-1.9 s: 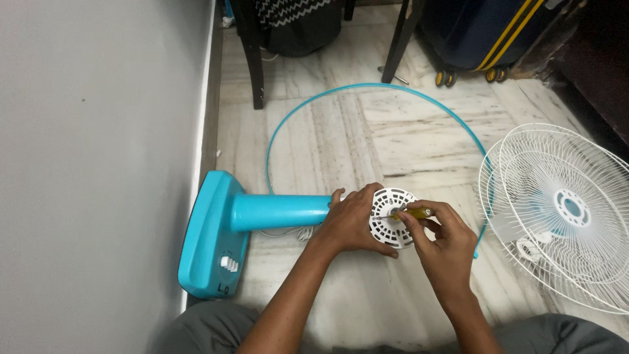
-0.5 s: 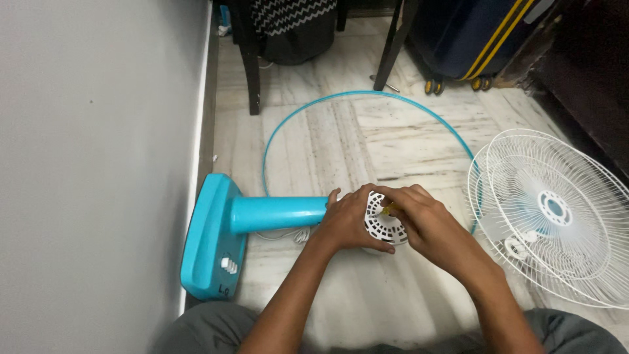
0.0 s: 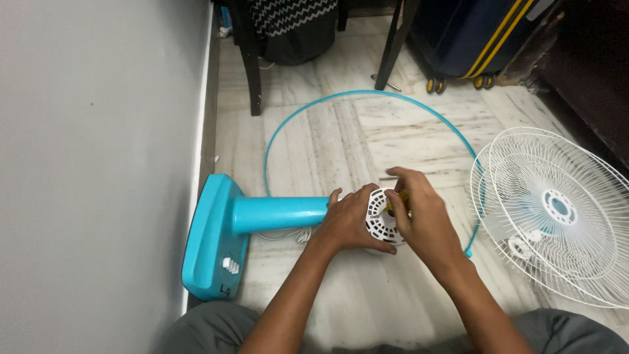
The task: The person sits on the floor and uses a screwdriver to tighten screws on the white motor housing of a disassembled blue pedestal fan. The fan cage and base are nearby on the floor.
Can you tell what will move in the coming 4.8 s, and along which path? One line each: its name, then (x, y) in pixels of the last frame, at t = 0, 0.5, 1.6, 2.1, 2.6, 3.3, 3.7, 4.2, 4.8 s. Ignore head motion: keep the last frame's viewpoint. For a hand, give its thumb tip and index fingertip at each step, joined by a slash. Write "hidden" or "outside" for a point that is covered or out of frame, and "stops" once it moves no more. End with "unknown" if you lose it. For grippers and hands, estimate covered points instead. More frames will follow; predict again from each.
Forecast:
right hand: (388, 195)/(390, 174) (390, 206)/(393, 183) (396, 204)/(399, 188) (388, 206)/(398, 195) (395, 209)/(396, 191) (396, 206)/(406, 190) (398, 209)/(388, 193) (397, 204)/(408, 188) (392, 206)/(406, 196)

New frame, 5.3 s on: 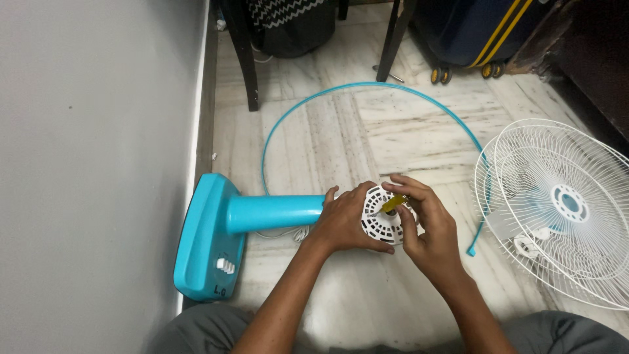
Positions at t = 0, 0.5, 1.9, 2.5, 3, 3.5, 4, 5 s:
right hand: (398, 208)/(395, 188) (387, 210)/(407, 199) (395, 212)/(391, 191) (399, 208)/(403, 180) (384, 212)/(386, 186) (393, 210)/(388, 186) (390, 209)/(402, 184) (397, 207)/(397, 183)

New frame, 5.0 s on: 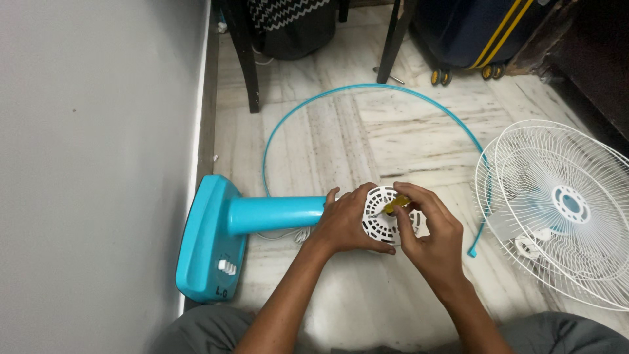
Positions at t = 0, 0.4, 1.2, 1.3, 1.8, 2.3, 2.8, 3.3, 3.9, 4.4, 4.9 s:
yellow-handled screwdriver: (396, 205) (403, 217) (393, 244) (394, 243) (389, 241) stops
right hand: (397, 209)/(397, 185) (389, 217)/(386, 202) (393, 255)/(385, 229) (393, 251)/(384, 229) (390, 249)/(383, 227) (392, 257)/(385, 227) (395, 261)/(388, 228) (395, 255)/(387, 228) (400, 250)/(383, 223) (401, 253)/(384, 226) (392, 251)/(386, 228)

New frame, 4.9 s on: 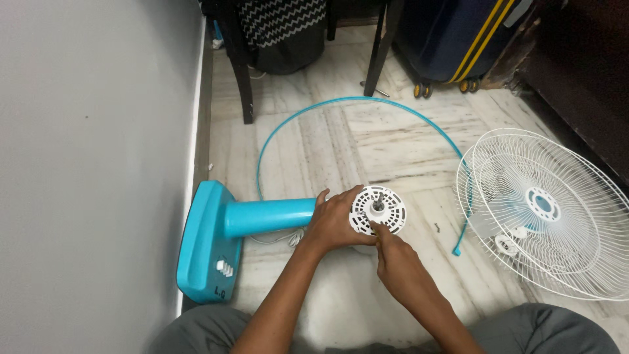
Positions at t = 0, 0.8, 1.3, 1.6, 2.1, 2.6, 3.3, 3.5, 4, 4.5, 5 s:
yellow-handled screwdriver: (376, 235) (374, 236) (372, 238) (374, 236) (383, 236) (382, 235) (389, 231) (387, 231) (387, 231) (376, 234) (374, 236)

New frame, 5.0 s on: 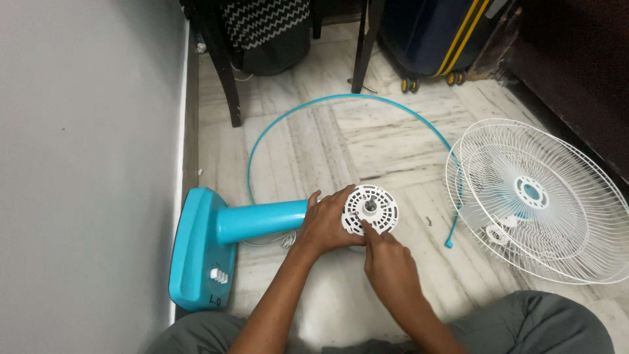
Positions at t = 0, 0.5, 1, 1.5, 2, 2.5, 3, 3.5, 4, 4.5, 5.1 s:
yellow-handled screwdriver: (367, 234) (377, 228) (402, 208) (416, 202) (417, 203) (405, 223) (436, 216) (454, 230) (445, 232) (441, 223) (399, 207)
blue fan body with white motor housing: (267, 218) (269, 219) (269, 220) (272, 217) (273, 215) (285, 213) (281, 216) (276, 217) stops
left hand: (367, 244)/(352, 187) (373, 241)/(355, 186) (357, 217)/(357, 214) (351, 214)/(351, 208) (351, 209)/(345, 202) (366, 207)/(366, 208) (363, 210)/(357, 201) (352, 210)/(350, 196) (352, 212)/(352, 199) (388, 243)/(341, 187) (315, 231)/(271, 198)
right hand: (369, 244)/(364, 223) (378, 236)/(375, 213) (400, 215)/(396, 193) (414, 210)/(410, 187) (413, 210)/(410, 187) (385, 218)/(388, 207) (418, 204)/(419, 199) (442, 226)/(447, 226) (435, 230)/(440, 230) (421, 214)/(425, 212) (380, 201)/(377, 197)

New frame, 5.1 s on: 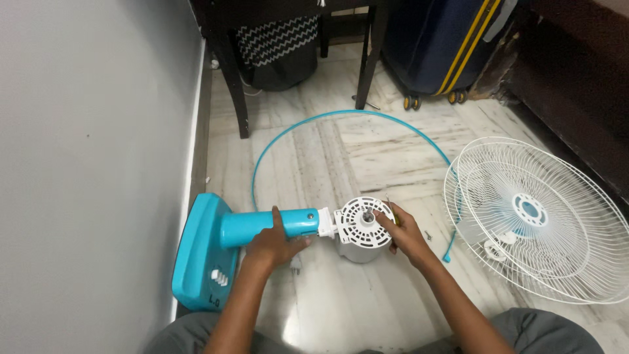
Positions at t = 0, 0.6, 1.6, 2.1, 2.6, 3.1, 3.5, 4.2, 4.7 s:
yellow-handled screwdriver: (395, 218) (401, 241) (402, 245) (394, 256) (405, 240) (415, 242) (423, 230) (430, 232) (429, 227)
blue fan body with white motor housing: (271, 225) (293, 190) (312, 176) stops
left hand: (313, 240)/(272, 206) (314, 210)/(298, 183) (335, 214)/(323, 191) (330, 209)/(325, 190) (384, 269)/(354, 211) (371, 269)/(357, 211) stops
right hand: (377, 212)/(375, 208) (385, 228)/(390, 225) (382, 234)/(394, 236) (364, 245)/(385, 244) (399, 243)/(399, 228) (409, 249)/(414, 239) (426, 235)/(425, 231) (425, 236)/(430, 227) (424, 230)/(426, 222)

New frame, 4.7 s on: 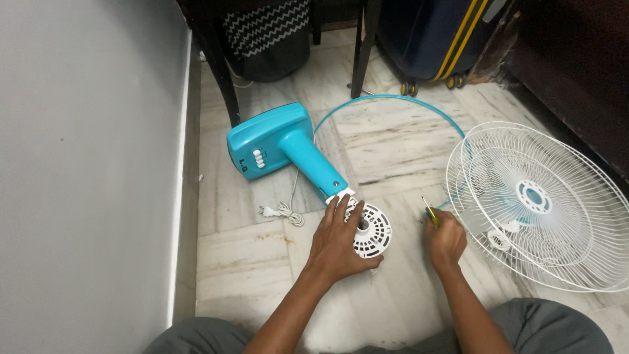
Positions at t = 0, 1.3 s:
yellow-handled screwdriver: (432, 215) (480, 251)
right hand: (428, 218)/(429, 211) (464, 258)/(465, 253)

